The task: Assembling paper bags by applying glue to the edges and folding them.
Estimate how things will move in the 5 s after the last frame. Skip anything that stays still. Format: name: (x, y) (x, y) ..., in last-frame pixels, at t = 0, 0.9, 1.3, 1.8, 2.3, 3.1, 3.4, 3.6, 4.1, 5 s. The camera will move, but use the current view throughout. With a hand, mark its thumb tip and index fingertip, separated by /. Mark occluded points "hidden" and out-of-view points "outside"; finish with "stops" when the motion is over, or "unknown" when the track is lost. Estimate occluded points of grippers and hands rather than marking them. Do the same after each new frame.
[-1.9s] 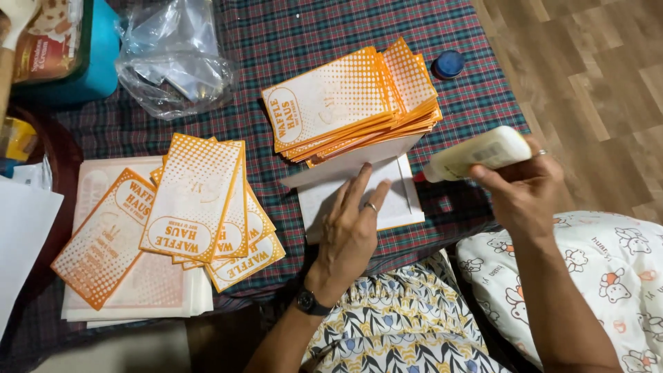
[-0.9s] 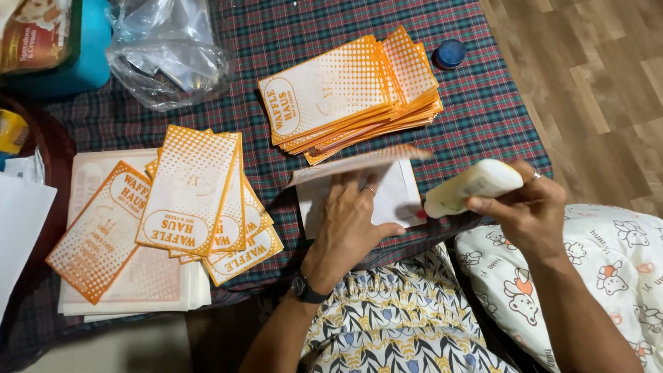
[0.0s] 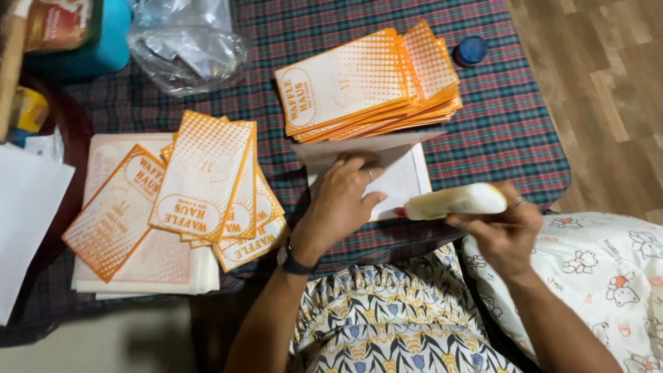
white glue bottle with red tip: (456, 202) (494, 158) (488, 169) (486, 156) stops
orange and white Waffle Haus paper bag: (371, 178) (365, 184) (367, 184) (368, 183) (368, 183) (371, 183) (370, 183) (371, 184) (368, 185) (139, 157)
orange and white Waffle Haus paper bag: (341, 81) (341, 81) (341, 81) (341, 81) (341, 81) (341, 81) (341, 81) (341, 81) (341, 81) (366, 173)
left hand: (384, 197)/(384, 168) (381, 205)/(385, 189) (351, 232)/(348, 232) (345, 227)/(342, 218) (337, 227)/(341, 214) (342, 231)/(342, 221) (379, 183)/(392, 154) (368, 173)/(366, 159) (323, 178)/(299, 159) (116, 222)/(119, 170)
right hand: (453, 224)/(469, 203) (511, 165)/(522, 144) (498, 155)/(513, 133) (423, 218)/(414, 205) (423, 219)/(415, 208) (426, 207)/(412, 147) (427, 205)/(412, 147) (423, 209)/(411, 149) (429, 211)/(409, 146) (422, 188)/(393, 184)

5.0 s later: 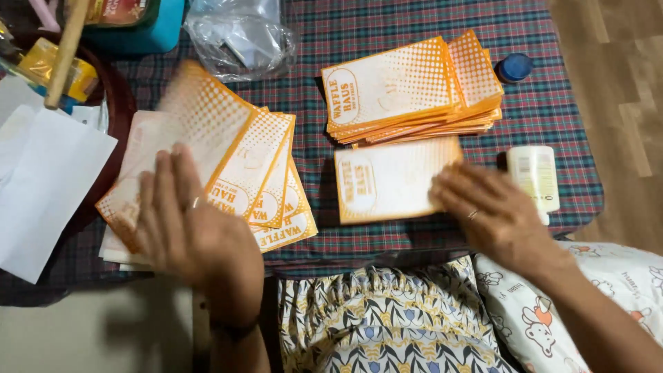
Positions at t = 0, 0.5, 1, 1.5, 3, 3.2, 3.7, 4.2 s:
white glue bottle with red tip: (534, 181) (535, 184) (582, 176) (544, 180) (530, 206) (523, 165) (530, 217) (539, 215)
orange and white Waffle Haus paper bag: (197, 140) (233, 161) stops
orange and white Waffle Haus paper bag: (399, 180) (402, 197) (404, 188) (407, 198) (398, 195) stops
left hand: (172, 200)/(181, 150) (387, 237)/(387, 205) (383, 221)/(384, 218) (390, 199)/(381, 198) (448, 241)/(425, 171) (449, 246)/(428, 174) (447, 248)/(428, 174) (440, 228)/(425, 176)
right hand: (457, 201)/(430, 194) (528, 191)/(553, 155) (568, 186)/(571, 173) (526, 200)/(555, 175) (516, 227)/(534, 200) (506, 180)/(534, 152) (519, 237)/(534, 217) (523, 236)/(549, 210)

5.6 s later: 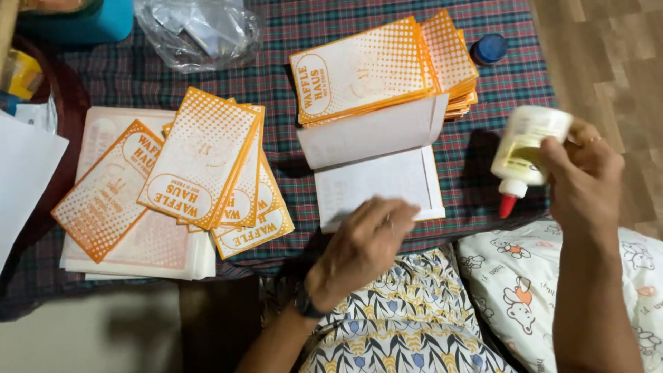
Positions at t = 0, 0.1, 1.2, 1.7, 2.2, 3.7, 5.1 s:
orange and white Waffle Haus paper bag: (376, 171) (380, 172) (386, 186) (386, 186) (383, 187) (385, 223) (187, 152)
orange and white Waffle Haus paper bag: (357, 68) (357, 68) (357, 68) (357, 68) (357, 68) (366, 79) (372, 183)
left hand: (411, 221)/(416, 209) (410, 236)/(409, 227) (353, 230)/(353, 222) (353, 230)/(352, 222) (350, 227)/(349, 225) (369, 247)/(384, 217) (369, 221)/(368, 207)
right hand: (544, 139)/(551, 122) (530, 138)/(547, 115) (440, 226)/(433, 212) (438, 224)/(432, 212) (438, 216)/(432, 154) (426, 106)/(397, 97) (524, 149)/(529, 132)

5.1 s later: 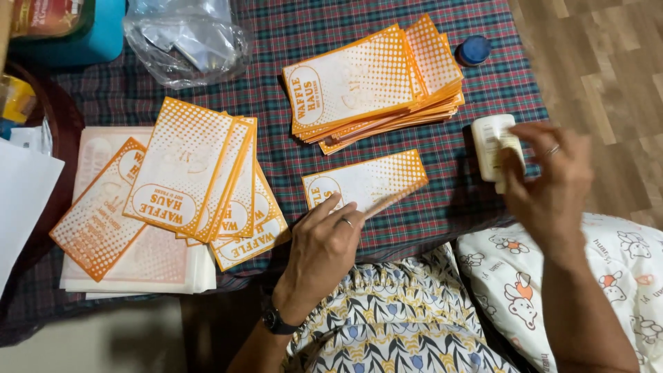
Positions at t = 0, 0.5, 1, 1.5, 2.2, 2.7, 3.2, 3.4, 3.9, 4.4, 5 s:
white glue bottle with red tip: (496, 148) (524, 149) (491, 161) (478, 138) (471, 134) (493, 172) (513, 186) (499, 188) (388, 227) (446, 194) (494, 156)
left hand: (363, 226)/(361, 212) (358, 193)/(347, 186) (360, 187)/(351, 174) (399, 204)/(390, 175) (411, 219)/(380, 168) (416, 229)/(382, 199) (404, 210)/(379, 211) (397, 213)/(381, 205) (369, 188)/(365, 181) (358, 197)/(359, 175) (350, 236)/(341, 247)
right hand: (510, 147)/(513, 130) (515, 160)/(532, 134) (475, 180)/(500, 152) (458, 156)/(486, 139) (450, 151)/(485, 141) (475, 191)/(492, 170) (491, 208)/(514, 187) (480, 210)/(500, 191) (383, 239)/(397, 207) (459, 205)/(477, 180) (506, 149)/(515, 152)

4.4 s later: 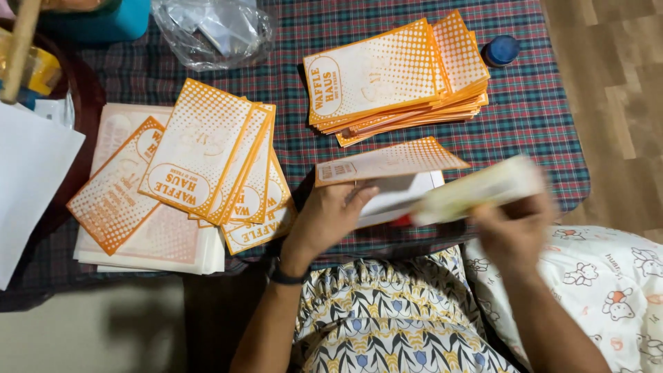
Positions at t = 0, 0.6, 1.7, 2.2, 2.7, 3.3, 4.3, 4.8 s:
white glue bottle with red tip: (477, 193) (531, 156) stops
orange and white Waffle Haus paper bag: (385, 181) (386, 187) (382, 185) (384, 182) (382, 187) (387, 187) (193, 156) (193, 156)
orange and white Waffle Haus paper bag: (370, 72) (370, 72) (370, 72) (370, 72) (370, 72) (370, 72) (388, 192) (390, 189)
left hand: (377, 193)/(378, 171) (366, 230)/(357, 241) (360, 231)/(354, 231) (390, 201)/(402, 188) (336, 193)/(330, 166) (425, 261)/(399, 182) (390, 241)/(385, 206) (384, 224)/(385, 220)
right hand: (477, 208)/(499, 183) (530, 154)/(540, 157) (440, 209)/(432, 187) (442, 206)/(423, 148) (445, 207)/(423, 149) (413, 137)/(423, 130) (477, 203)/(451, 169) (487, 204)/(484, 194)

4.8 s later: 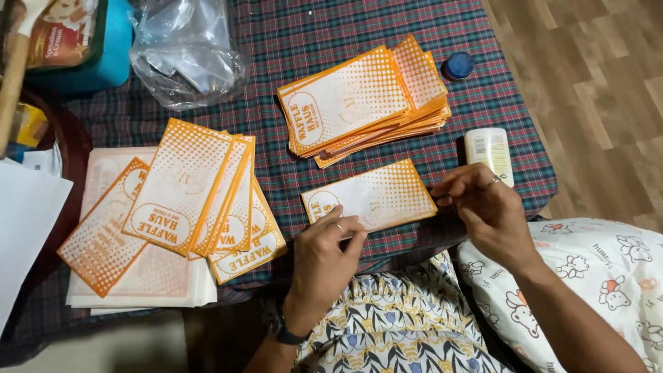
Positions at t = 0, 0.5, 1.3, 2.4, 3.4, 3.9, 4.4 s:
white glue bottle with red tip: (489, 159) (489, 159) (493, 154) (469, 180) (425, 218) (360, 238) (487, 176)
orange and white Waffle Haus paper bag: (369, 200) (369, 200) (348, 180) (351, 183) (353, 190) (349, 178) (358, 206)
left hand: (365, 234)/(365, 230) (376, 215)/(377, 207) (402, 216)/(376, 168) (415, 244)/(380, 167) (367, 207)/(384, 192) (358, 198)/(375, 193) (375, 267)/(375, 270)
right hand: (459, 206)/(454, 197) (435, 219)/(401, 199) (495, 163)/(499, 139) (466, 200)/(487, 189) (420, 235)/(434, 208) (361, 253)/(369, 222) (491, 162)/(495, 148)

